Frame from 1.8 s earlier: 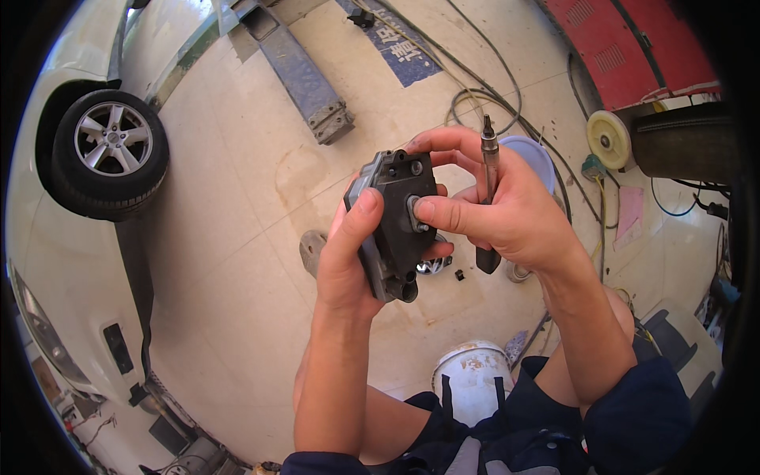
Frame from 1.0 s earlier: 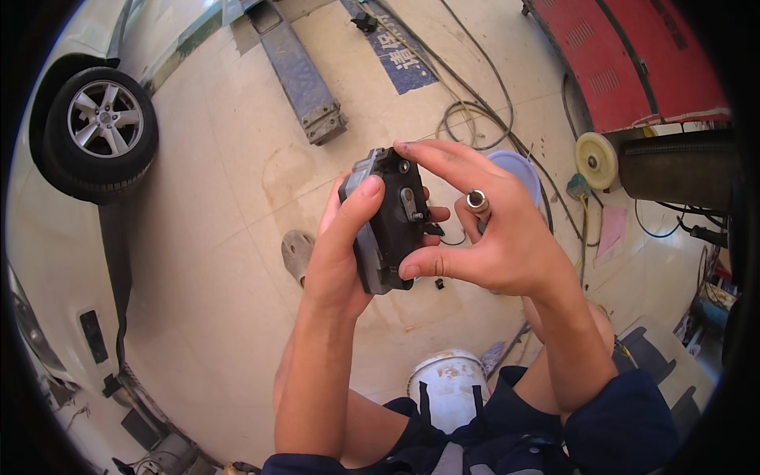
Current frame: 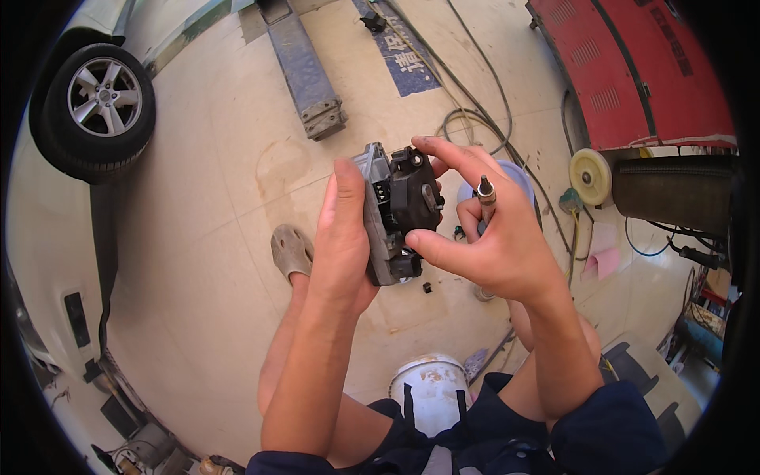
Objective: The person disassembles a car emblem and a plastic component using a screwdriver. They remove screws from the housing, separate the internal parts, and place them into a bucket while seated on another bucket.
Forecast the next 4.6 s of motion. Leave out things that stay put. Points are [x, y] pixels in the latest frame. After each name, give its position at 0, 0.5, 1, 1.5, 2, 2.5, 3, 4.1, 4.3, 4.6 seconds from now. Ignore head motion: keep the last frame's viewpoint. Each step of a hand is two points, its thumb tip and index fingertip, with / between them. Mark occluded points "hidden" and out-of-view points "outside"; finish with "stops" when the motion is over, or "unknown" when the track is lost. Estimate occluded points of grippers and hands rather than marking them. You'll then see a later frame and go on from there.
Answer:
black-handled screwdriver: [487, 202] [492, 193] [488, 195] [490, 197] [490, 199] [483, 203] [469, 204] [478, 213] [479, 210] [480, 207]
left hand: [334, 158]/[394, 162] [343, 159]/[392, 163] [345, 157]/[392, 163] [349, 159]/[391, 168] [348, 161]/[389, 165] [348, 165]/[389, 167] [346, 167]/[395, 166] [387, 199]/[389, 171] [407, 214]/[402, 169] [401, 212]/[409, 174]
right hand: [423, 239]/[423, 141] [422, 224]/[423, 141] [414, 225]/[422, 152] [417, 221]/[423, 149] [420, 226]/[422, 144] [415, 229]/[419, 149] [403, 231]/[415, 146] [423, 199]/[410, 170] [435, 184]/[412, 168] [425, 177]/[413, 167]

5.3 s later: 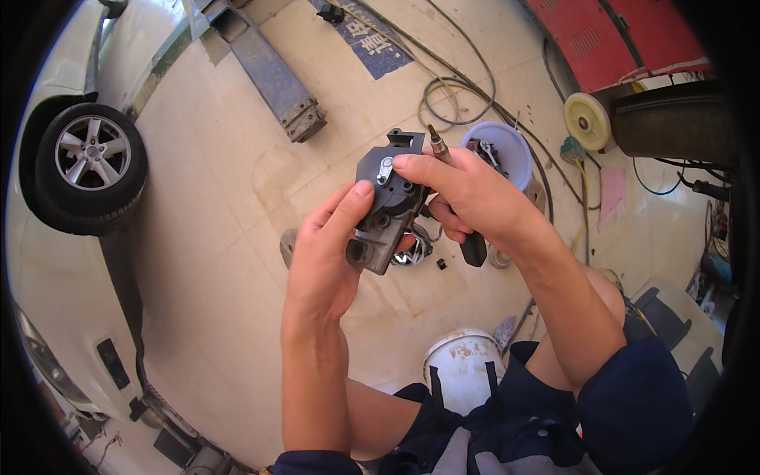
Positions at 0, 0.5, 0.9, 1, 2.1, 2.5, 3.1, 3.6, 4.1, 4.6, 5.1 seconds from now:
black and grey plastic actuator housing: [387, 198] [387, 176] [386, 178] [388, 178] [404, 204] [386, 198] [392, 198] [390, 182] [390, 188] [371, 195] [364, 214]
black-handled screwdriver: [455, 192] [457, 189] [457, 189] [456, 188] [467, 186] [484, 179] [486, 179] [471, 179] [467, 179] [473, 176] [488, 166]
left hand: [357, 184]/[382, 178] [357, 190]/[358, 158] [352, 189]/[352, 158] [350, 188]/[353, 158] [381, 213]/[367, 174] [398, 239]/[350, 166] [404, 235]/[356, 168] [365, 189]/[369, 164] [360, 179]/[382, 168] [324, 174]/[382, 173] [312, 186]/[383, 172]
right hand: [401, 157]/[406, 196] [397, 149]/[409, 175] [399, 150]/[408, 178] [401, 152]/[412, 182] [409, 210]/[379, 156] [422, 238]/[384, 135] [419, 225]/[393, 151] [406, 190]/[390, 156] [400, 183]/[386, 159] [406, 172]/[389, 162] [410, 162]/[407, 144]

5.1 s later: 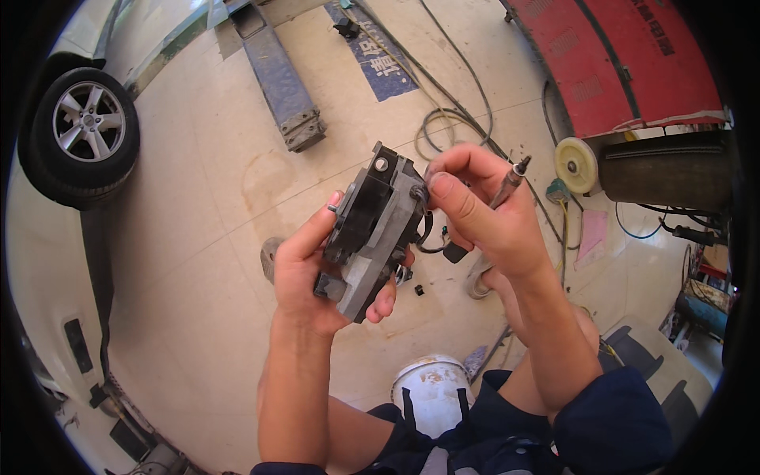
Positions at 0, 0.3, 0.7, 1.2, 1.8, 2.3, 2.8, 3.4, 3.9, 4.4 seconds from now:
black and grey plastic actuator housing: [373, 233] [389, 244] [405, 203] [409, 202] [398, 201] [382, 223] [330, 218] [307, 214] [300, 217] [312, 216]
black-handled screwdriver: [496, 202] [482, 214] [470, 213] [476, 206] [469, 212] [465, 210] [502, 199] [415, 194] [459, 218] [461, 226]
small metal screw: hidden hidden hidden hidden hidden hidden hidden [313, 271] [315, 280] [362, 260]
left hand: [322, 198]/[394, 195] [338, 197]/[408, 201] [387, 198]/[393, 192] [399, 209]/[394, 193] [400, 204]/[382, 177] [361, 186]/[390, 187] [285, 183]/[349, 179] [290, 196]/[334, 184] [291, 192]/[334, 175] [292, 193]/[328, 188]
right hand: [429, 189]/[423, 172] [436, 190]/[406, 177] [424, 172]/[405, 184] [422, 184]/[409, 174] [415, 184]/[397, 168] [401, 202]/[406, 175] [492, 138]/[472, 149] [451, 227]/[429, 182] [521, 185]/[529, 148] [604, 115]/[596, 204]

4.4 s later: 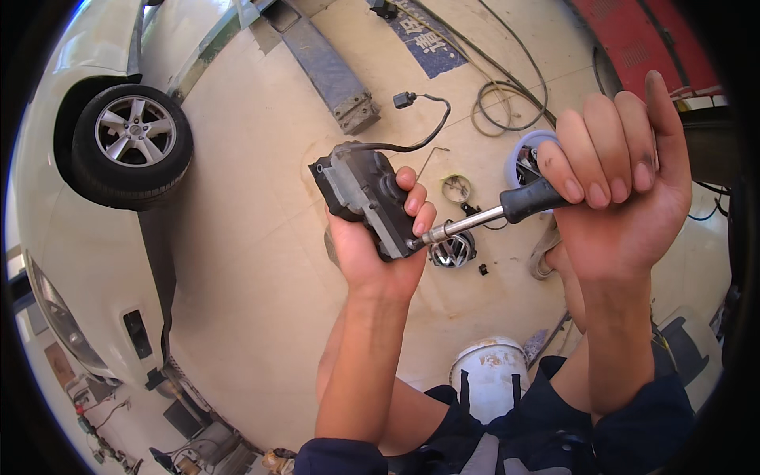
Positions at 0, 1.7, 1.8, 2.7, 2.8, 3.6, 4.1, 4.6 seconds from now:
black and grey plastic actuator housing: [366, 199] [350, 206] [351, 207] [340, 197] [338, 197] [358, 189] [370, 186] [396, 213]
black-handled screwdriver: [513, 205] [501, 199] [502, 205] [500, 188] [498, 185] [546, 178] [474, 278] [475, 271]
small metal screw: [411, 243] [388, 253] [389, 254] [398, 243] [398, 240] hidden hidden hidden
left hand: [345, 177]/[380, 170] [325, 189]/[360, 184] [327, 189]/[362, 184] [308, 181]/[352, 164] [309, 180]/[352, 163] [319, 176]/[371, 157] [313, 168]/[381, 152] [318, 161]/[372, 144]
right hand: [651, 79]/[652, 182] [610, 56]/[634, 143] [610, 57]/[633, 143] [564, 127]/[523, 84] [570, 120]/[534, 80] [644, 71]/[626, 62] [428, 209]/[455, 261] [419, 208]/[444, 249]

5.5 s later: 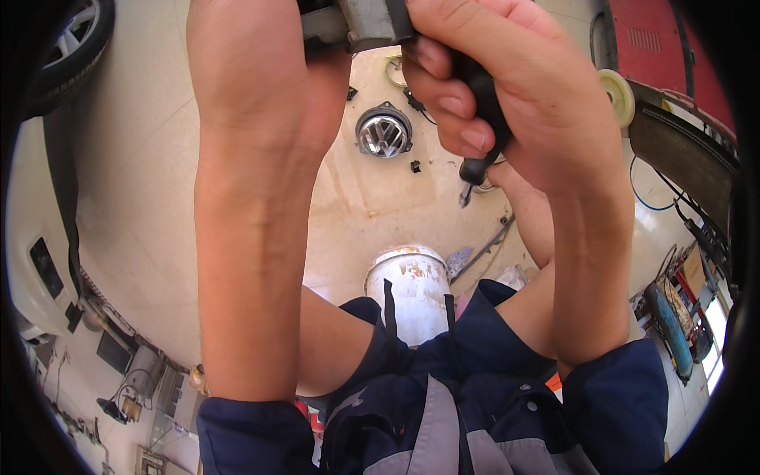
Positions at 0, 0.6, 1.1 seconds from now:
black and grey plastic actuator housing: [359, 19] [304, 20] [260, 27]
black-handled screwdriver: [487, 128] [479, 116] [435, 135]
left hand: outside outside [177, 13]/outside
right hand: outside/[419, 58] [451, 16]/[461, 50] [424, 81]/[422, 91]

